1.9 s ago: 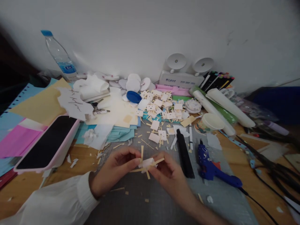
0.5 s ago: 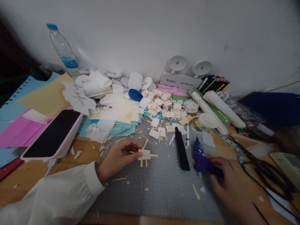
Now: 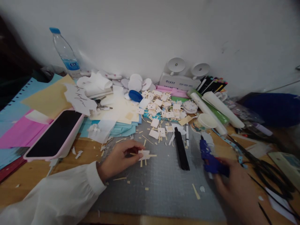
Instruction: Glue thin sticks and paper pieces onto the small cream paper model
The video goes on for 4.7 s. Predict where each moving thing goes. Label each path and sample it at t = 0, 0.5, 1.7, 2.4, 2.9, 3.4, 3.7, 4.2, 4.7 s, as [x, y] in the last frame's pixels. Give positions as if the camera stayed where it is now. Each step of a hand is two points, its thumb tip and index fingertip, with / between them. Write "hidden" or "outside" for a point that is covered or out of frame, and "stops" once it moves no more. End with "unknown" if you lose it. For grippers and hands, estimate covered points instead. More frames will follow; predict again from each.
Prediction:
blue hot glue gun: [212, 163] [209, 129] [172, 146] [173, 146] [219, 157] [204, 160] stops
cream paper model with stick limbs: [144, 154] [146, 157] [145, 157] [145, 157] [145, 157] [148, 160] [148, 158] [145, 161] [145, 162]
left hand: [142, 154]/[144, 150] [142, 158]/[148, 154] [142, 158]/[145, 154] [142, 158]/[145, 154] [142, 158]/[145, 157] [143, 163]/[147, 159] [142, 166]/[147, 161] [141, 153]/[142, 148] [141, 154]/[143, 150]
right hand: [215, 172]/[217, 161] [192, 135]/[196, 137] [170, 148]/[171, 143] [172, 147]/[174, 143] [214, 162]/[219, 157] [192, 168]/[190, 161] [149, 160]/[151, 160] [148, 165]/[151, 169] [147, 166]/[148, 170]

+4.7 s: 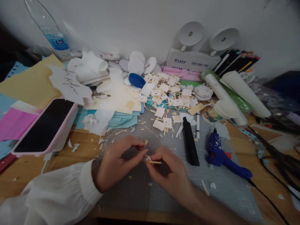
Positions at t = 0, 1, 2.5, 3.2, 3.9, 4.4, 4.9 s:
cream paper model with stick limbs: [148, 159] [150, 154] [147, 161] [148, 161] [151, 165] [151, 163] [149, 164]
left hand: [143, 150]/[144, 146] [146, 152]/[148, 153] [146, 153]/[148, 158] [148, 157]/[146, 156] [151, 164]/[148, 166] [144, 145]/[143, 156] [149, 151]/[144, 163]
right hand: [150, 163]/[151, 167] [154, 155]/[152, 154] [150, 162]/[152, 160] [151, 163]/[153, 162] [152, 165]/[152, 166] [153, 158]/[156, 159] [153, 161]/[154, 159]

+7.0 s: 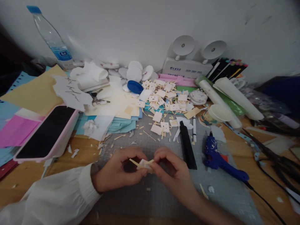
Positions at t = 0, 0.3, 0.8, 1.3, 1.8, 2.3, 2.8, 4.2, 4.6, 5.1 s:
cream paper model with stick limbs: [145, 164] [145, 165] [145, 165] [144, 163] [144, 164] [143, 161] [143, 161] [144, 162] [145, 161] [153, 158]
left hand: [145, 170]/[146, 167] [145, 170]/[146, 167] [144, 169]/[146, 168] [145, 168]/[145, 165] [145, 168]/[146, 167] [144, 165]/[144, 163] [144, 165]/[145, 164] [144, 167]/[144, 164] [145, 166]/[145, 164] [156, 163]/[151, 154]
right hand: [153, 164]/[155, 167] [154, 163]/[155, 167] [154, 165]/[153, 167] [155, 164]/[152, 164] [155, 164]/[152, 167] [155, 161]/[151, 163] [155, 161]/[150, 161] [156, 162]/[152, 163] [156, 163]/[155, 163] [158, 160]/[158, 155]

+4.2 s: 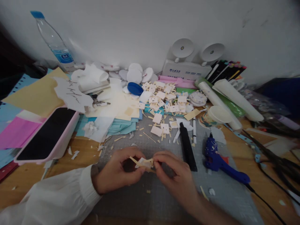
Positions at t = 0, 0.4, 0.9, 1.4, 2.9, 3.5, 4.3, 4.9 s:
cream paper model with stick limbs: [144, 164] [145, 163] [153, 160] [160, 179] [131, 173] [148, 157] stops
small white paper square: [157, 131] [157, 131] [157, 131] [157, 131] [156, 126] [166, 139] [149, 155] [131, 145]
left hand: [144, 168]/[145, 166] [145, 168]/[145, 166] [156, 164]/[151, 156] [160, 180]/[152, 161] [120, 162]/[127, 165] [142, 155]/[153, 153] [149, 158]/[145, 159] [133, 144]/[127, 145]
right hand: [156, 164]/[152, 164] [156, 164]/[155, 165] [158, 162]/[158, 156] [162, 167]/[163, 157] [161, 134]/[159, 128] [171, 139]/[168, 138] [154, 156]/[152, 160] [240, 178]/[241, 167]

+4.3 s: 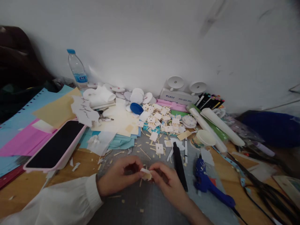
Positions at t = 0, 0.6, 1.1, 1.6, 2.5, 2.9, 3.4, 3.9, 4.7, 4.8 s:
blue hot glue gun: [205, 182] [205, 182] [209, 180] [249, 167] [182, 169] [179, 169] [180, 174] [178, 179] [183, 176] [182, 176]
small white paper square: [146, 171] [131, 160] [136, 161] [137, 162] [142, 165] stops
left hand: [146, 173]/[142, 174] [134, 159]/[128, 159] [137, 169]/[140, 154] [140, 172]/[140, 155] [142, 179]/[142, 159] [142, 178]/[143, 159] [142, 180]/[144, 161] [141, 180]/[145, 162] [140, 176]/[145, 160] [140, 175]/[145, 160]
right hand: [150, 172]/[148, 176] [224, 199]/[226, 188] [215, 196]/[213, 182] [223, 166]/[228, 171] [174, 169]/[174, 163] [173, 170]/[174, 165] [173, 173]/[174, 169] [173, 178]/[173, 177] [177, 173]/[178, 171] [177, 174]/[177, 172]

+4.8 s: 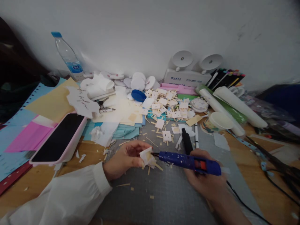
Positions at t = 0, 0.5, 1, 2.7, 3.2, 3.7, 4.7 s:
blue hot glue gun: [194, 164] [196, 166] [190, 168] [233, 154] [243, 167] [252, 178] [252, 178]
small white paper square: [146, 156] [147, 156] [147, 156] [145, 151] [145, 151] [148, 166] [146, 180]
left hand: [146, 165]/[150, 148] [146, 166]/[150, 149] [146, 165]/[151, 149] [145, 160]/[148, 143] [148, 163]/[147, 146] [150, 181]/[155, 160] [144, 189]/[156, 149]
right hand: [187, 161]/[188, 159] [188, 163]/[189, 160] [184, 166]/[185, 164] [214, 156]/[217, 151] unknown

